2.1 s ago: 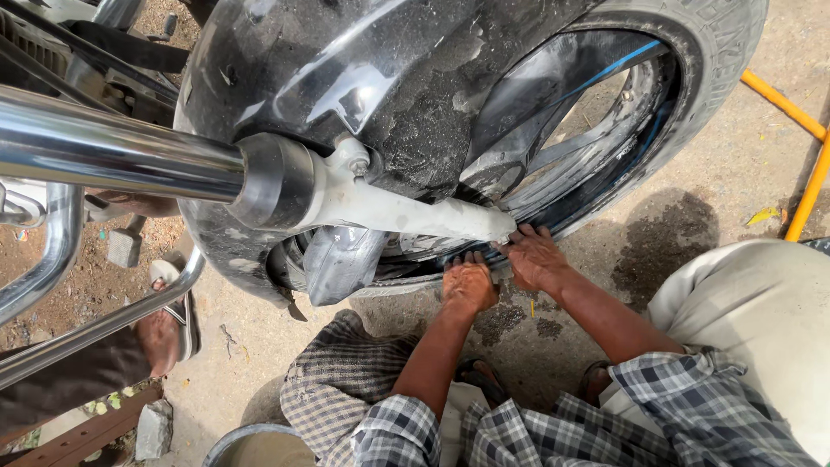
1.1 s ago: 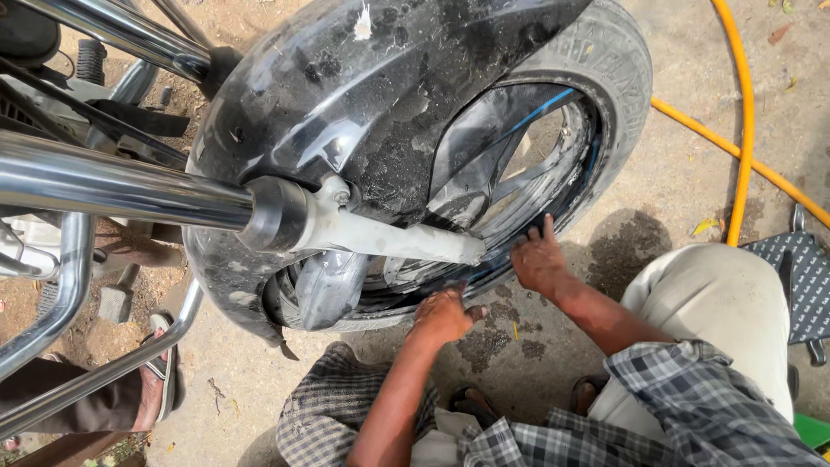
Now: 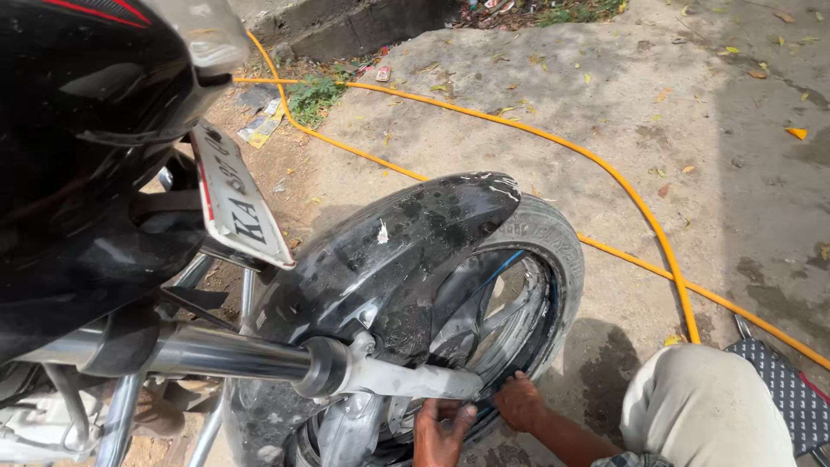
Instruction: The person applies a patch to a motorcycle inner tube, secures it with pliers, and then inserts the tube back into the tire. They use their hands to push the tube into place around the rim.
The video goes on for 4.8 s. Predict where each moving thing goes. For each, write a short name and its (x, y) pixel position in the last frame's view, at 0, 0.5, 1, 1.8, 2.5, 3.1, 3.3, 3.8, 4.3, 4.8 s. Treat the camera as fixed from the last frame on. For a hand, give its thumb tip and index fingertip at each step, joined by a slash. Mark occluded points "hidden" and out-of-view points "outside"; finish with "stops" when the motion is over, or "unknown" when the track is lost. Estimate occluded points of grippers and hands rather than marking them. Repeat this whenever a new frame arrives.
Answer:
black inner tube with blue stripe: (460, 331) (424, 340) (354, 459) (397, 442) (396, 452) (400, 441) (402, 451) (398, 459) (407, 454) (432, 442)
motorcycle front wheel with tire: (441, 344) (415, 323) (422, 331) (462, 328) (451, 335) (443, 328) (446, 333) (433, 341) (445, 326) (425, 330)
left hand: (467, 409)/(455, 398) (356, 432)/(374, 395) (348, 433)/(369, 394) (423, 448)/(420, 444) (438, 441)/(434, 427) (469, 443)/(446, 426) (478, 453)/(444, 426) (473, 456)/(446, 425) outside outside
right hand: (502, 411)/(503, 403) (489, 405)/(485, 402) (522, 344)/(530, 339) (477, 416)/(471, 396) (488, 429)/(485, 414) (490, 424)/(481, 417) (488, 428)/(460, 409) (492, 425)/(473, 410) (506, 411)/(495, 406) (507, 378)/(515, 378)

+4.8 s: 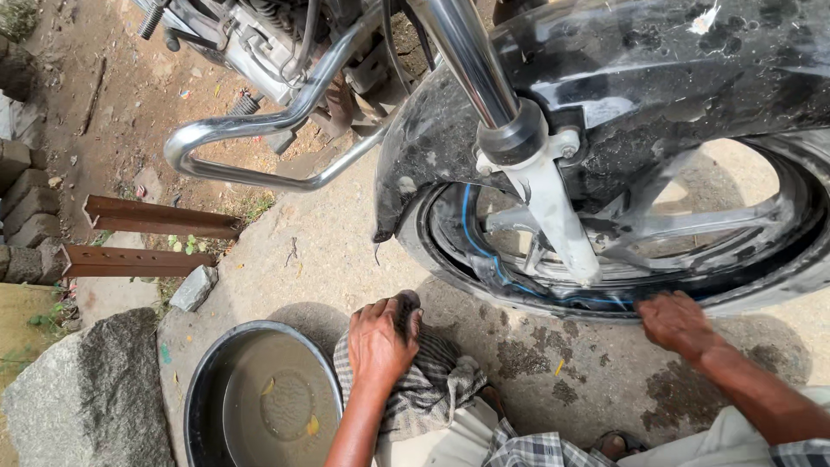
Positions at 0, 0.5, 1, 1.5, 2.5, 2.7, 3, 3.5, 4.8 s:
black inner tube with blue stripe: (525, 288) (570, 284) (566, 282) (571, 286) (584, 290) (588, 293) (588, 294) (584, 298) (603, 308)
motorcycle front wheel with tire: (610, 208) (618, 204) (617, 207) (620, 212) (637, 212) (643, 215) (633, 216) (629, 223) (616, 230)
left hand: (417, 310)/(400, 300) (497, 317)/(493, 289) (521, 305)/(517, 284) (533, 316)/(532, 290) (497, 274)/(493, 243) (492, 276)/(490, 244) (482, 278)/(482, 248) (482, 275)/(475, 264) (502, 298)/(502, 276)
right hand: (644, 310)/(648, 317) (728, 289)/(732, 298) (565, 323)/(560, 291) (477, 255)/(483, 238) (496, 275)/(490, 247) (484, 277)/(483, 245) (481, 282)/(474, 254) (483, 283)/(473, 255) (543, 308)/(527, 282)

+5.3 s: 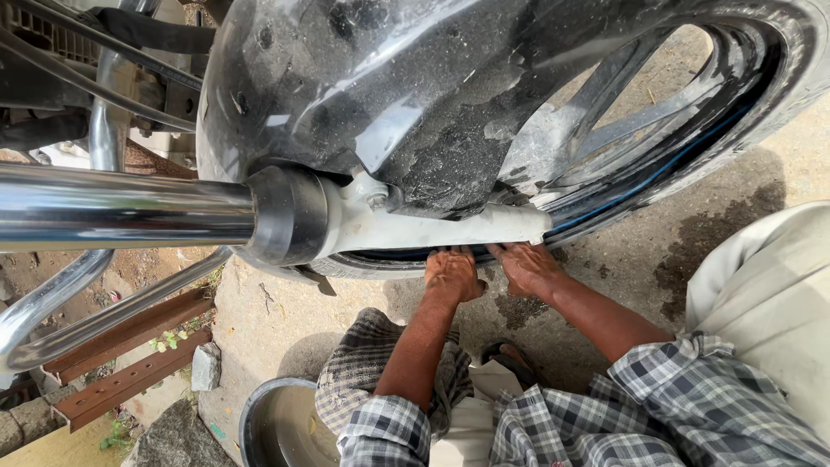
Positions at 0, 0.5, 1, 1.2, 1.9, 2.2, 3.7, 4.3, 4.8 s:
motorcycle front wheel with tire: (538, 143) (535, 140) (542, 141) (535, 156) (542, 139) (597, 129) (610, 144) (536, 169) (495, 170)
left hand: (483, 285)/(464, 246) (512, 270)/(497, 240) (533, 283)/(514, 246) (521, 280)/(499, 243) (492, 278)/(468, 249) (471, 270)/(446, 237) (616, 285)/(576, 235) (582, 90)/(565, 89) (601, 75)/(558, 111)
right hand: (520, 264)/(491, 233) (544, 256)/(535, 230) (562, 262)/(550, 227) (580, 254)/(570, 217) (624, 236)/(620, 206) (775, 173)/(762, 145) outside unknown

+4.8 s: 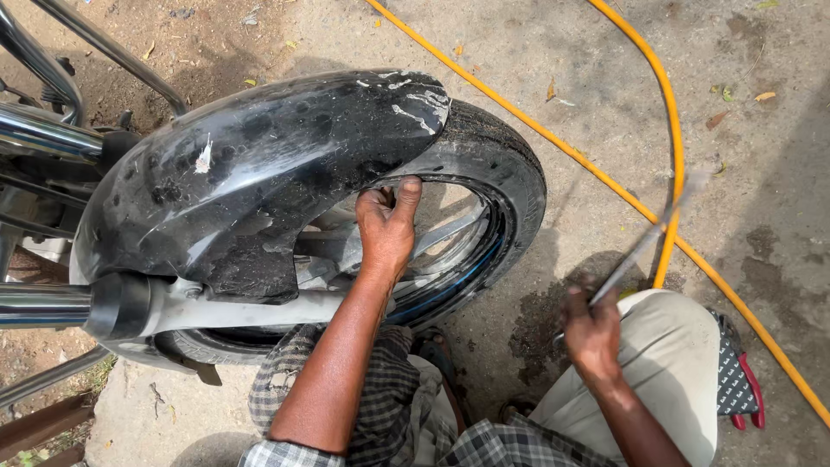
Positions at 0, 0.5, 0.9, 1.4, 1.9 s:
metal tire lever: (633, 257) (613, 262) (483, 272) (466, 258) (465, 269)
left hand: (412, 182)/(400, 203) (409, 185)/(405, 209) (414, 188)/(414, 199) (420, 188)/(417, 210) (430, 184)/(414, 205)
right hand: (578, 281)/(585, 267) (586, 299)/(572, 284) (487, 282)/(478, 301) (472, 270)/(464, 289) (469, 275)/(455, 293)

